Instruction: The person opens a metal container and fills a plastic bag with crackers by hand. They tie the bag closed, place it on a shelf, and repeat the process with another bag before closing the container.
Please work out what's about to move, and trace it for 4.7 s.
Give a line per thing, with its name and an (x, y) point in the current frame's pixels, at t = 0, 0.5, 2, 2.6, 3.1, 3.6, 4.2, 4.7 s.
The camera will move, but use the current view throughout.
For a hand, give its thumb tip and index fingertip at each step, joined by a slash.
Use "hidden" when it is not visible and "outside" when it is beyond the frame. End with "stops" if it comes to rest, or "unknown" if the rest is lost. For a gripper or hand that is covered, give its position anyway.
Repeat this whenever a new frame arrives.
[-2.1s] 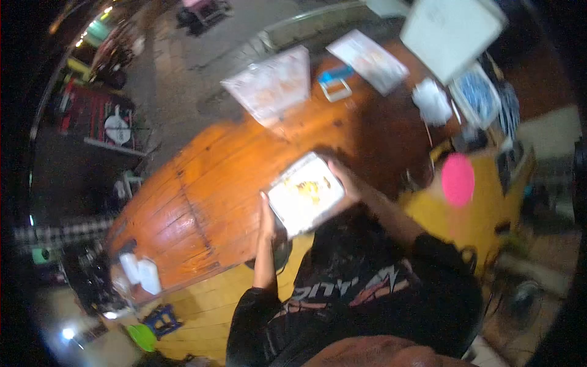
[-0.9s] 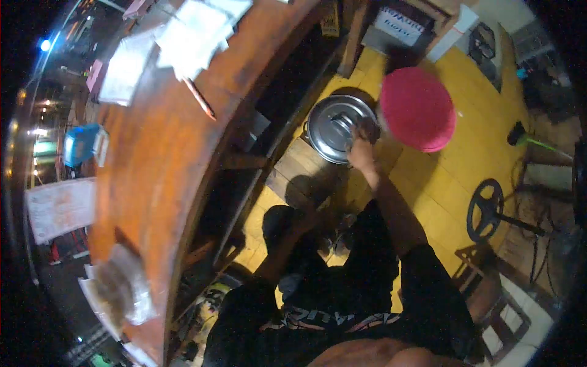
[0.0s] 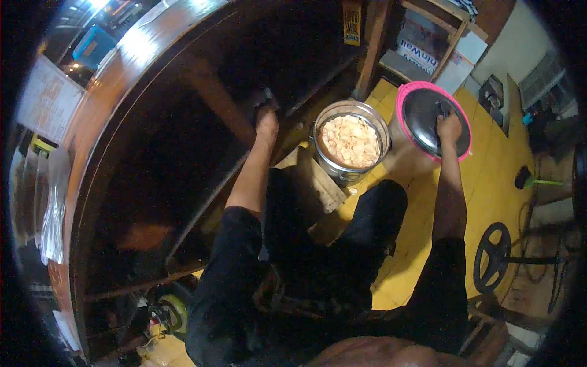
small clear plastic bag: (266, 99) (281, 82) (339, 162) (306, 149) (310, 167) (305, 173) (310, 174) (294, 182)
left hand: (272, 102)/(273, 99) (273, 84)/(271, 76) (332, 173)/(330, 170) (303, 156)/(301, 156) (310, 168)/(306, 165) (313, 172)/(309, 168) (297, 177)/(301, 178) (305, 182)/(306, 181)
right hand: (440, 113)/(449, 108) (418, 101)/(429, 90) (349, 163)/(353, 148) (343, 170)/(343, 167) (310, 177)/(316, 175) (306, 177)/(310, 173) (341, 166)/(338, 163) (295, 192)/(300, 188)

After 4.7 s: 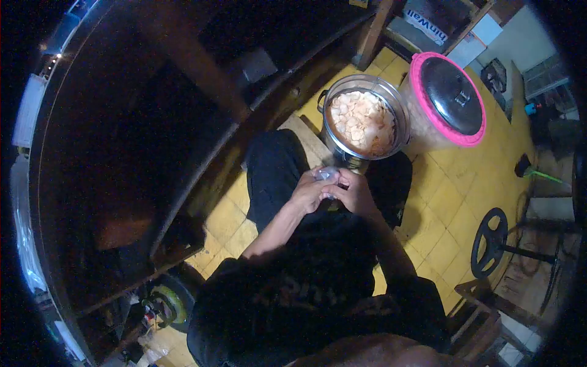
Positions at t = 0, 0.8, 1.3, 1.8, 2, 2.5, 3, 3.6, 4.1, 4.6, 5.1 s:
small clear plastic bag: (327, 176) (309, 136) (358, 110) (369, 132) (369, 134) (352, 121) (345, 119) (360, 131) (359, 129) (361, 130) (345, 119)
left hand: (338, 174)/(337, 172) (295, 131)/(302, 133) (354, 105)/(358, 97) (372, 124)/(372, 112) (373, 123)/(372, 113) (348, 116)/(356, 107) (333, 111)/(341, 106) (365, 116)/(364, 106) (364, 111)/(368, 112) (359, 115)/(367, 111) (336, 107)/(347, 104)
right hand: (325, 186)/(329, 180) (364, 135)/(366, 123) (372, 130)/(376, 117) (374, 124)/(379, 109) (374, 123)/(372, 114) (369, 122)/(367, 112) (354, 147)/(356, 137) (371, 119)/(370, 108) (372, 121)/(374, 109) (370, 121)/(371, 114) (355, 147)/(356, 139)

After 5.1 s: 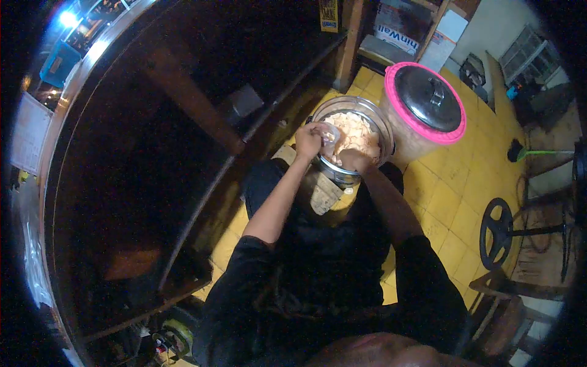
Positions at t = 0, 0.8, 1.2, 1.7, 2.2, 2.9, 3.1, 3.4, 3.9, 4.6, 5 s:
small clear plastic bag: (328, 139) (344, 146) (346, 144) (361, 139) (340, 166) (311, 156) (311, 156) (319, 154) (340, 206) (348, 189) (339, 188)
left hand: (319, 129)/(328, 125) (346, 133)/(344, 123) (336, 133)/(338, 123) (369, 141)/(367, 127) (358, 148)/(358, 142) (335, 150)/(343, 155) (337, 157)/(336, 168) (330, 160)/(335, 165) (336, 195)/(328, 194) (351, 196)/(346, 182) (338, 191)/(335, 182)
right hand: (344, 166)/(344, 158) (349, 143)/(342, 131) (355, 133)/(354, 126) (363, 121)/(360, 117) (355, 131)/(344, 131) (340, 169)/(338, 153) (350, 163)/(348, 163) (356, 169)/(351, 164) (343, 194)/(341, 191) (351, 180)/(349, 179) (344, 183)/(342, 175)

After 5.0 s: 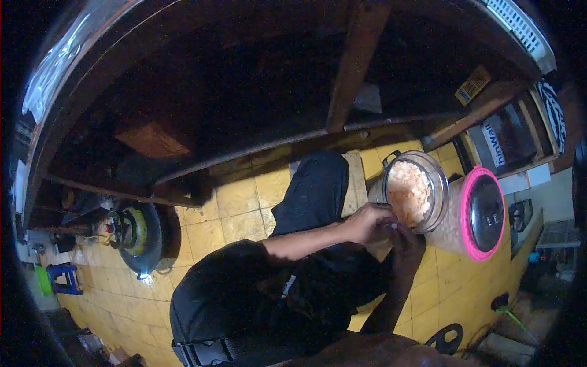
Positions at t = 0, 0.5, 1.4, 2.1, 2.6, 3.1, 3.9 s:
small clear plastic bag: (391, 229) (384, 234) (362, 243) (358, 225) (353, 235) (326, 209) (282, 115)
left hand: (389, 231)/(393, 223) (382, 229)/(391, 220) (369, 236)/(369, 229) (365, 219)/(368, 214) (352, 231)/(357, 224) (326, 194)/(328, 191) (298, 121)/(284, 106)
right hand: (399, 229)/(400, 222) (393, 228)/(393, 223) (374, 232)/(377, 230) (369, 222)/(373, 217) (363, 228)/(360, 227) (360, 185)/(356, 185) (382, 96)/(382, 93)

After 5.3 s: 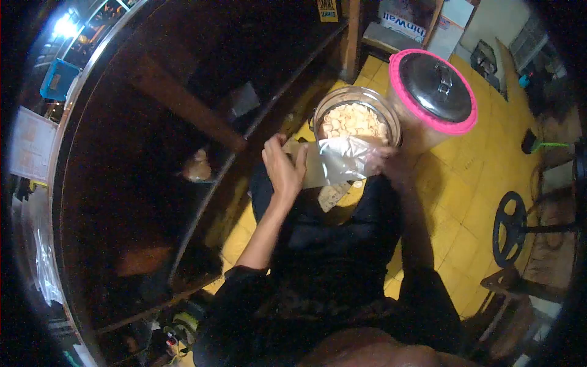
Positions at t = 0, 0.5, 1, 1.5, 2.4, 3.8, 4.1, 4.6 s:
small clear plastic bag: (339, 161) (323, 171) (272, 160) (305, 157) (357, 137) (350, 142) (352, 143) (354, 138)
left hand: (305, 140)/(296, 140) (317, 173)/(316, 174) (283, 166)/(280, 160) (296, 150)/(301, 148) (357, 121)/(357, 114) (359, 132)/(358, 115) (354, 135)/(359, 117) (356, 130)/(358, 119)
right hand: (372, 157)/(369, 156) (338, 178)/(339, 178) (341, 130)/(343, 121) (341, 143)/(339, 133) (367, 119)/(367, 113) (364, 130)/(358, 122) (360, 138)/(357, 123) (363, 131)/(361, 118)

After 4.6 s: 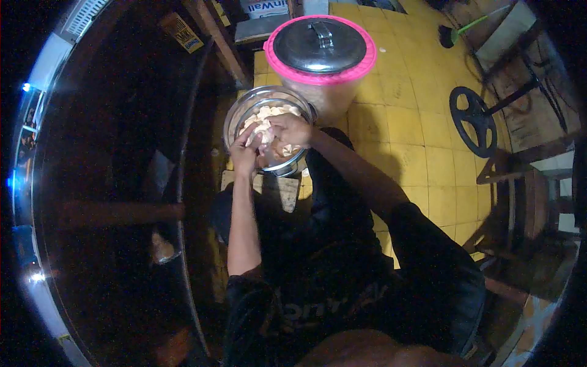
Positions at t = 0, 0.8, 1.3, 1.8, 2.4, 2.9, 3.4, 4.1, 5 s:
small clear plastic bag: (265, 140) (246, 146) (240, 147) (264, 146) (266, 148) (265, 147) (263, 149) (239, 152) (265, 144)
left hand: (262, 133)/(259, 121) (234, 146)/(238, 138) (231, 146)/(232, 138) (256, 128)/(253, 121) (256, 134)/(250, 120) (254, 129)/(253, 125) (259, 134)/(253, 122) (224, 148)/(227, 140) (248, 128)/(248, 121)
right hand: (268, 129)/(261, 119) (273, 137)/(275, 128) (281, 149)/(275, 141) (264, 131)/(256, 121) (264, 131)/(255, 123) (271, 133)/(257, 122) (260, 138)/(246, 129) (259, 135)/(252, 125) (257, 127)/(256, 123)

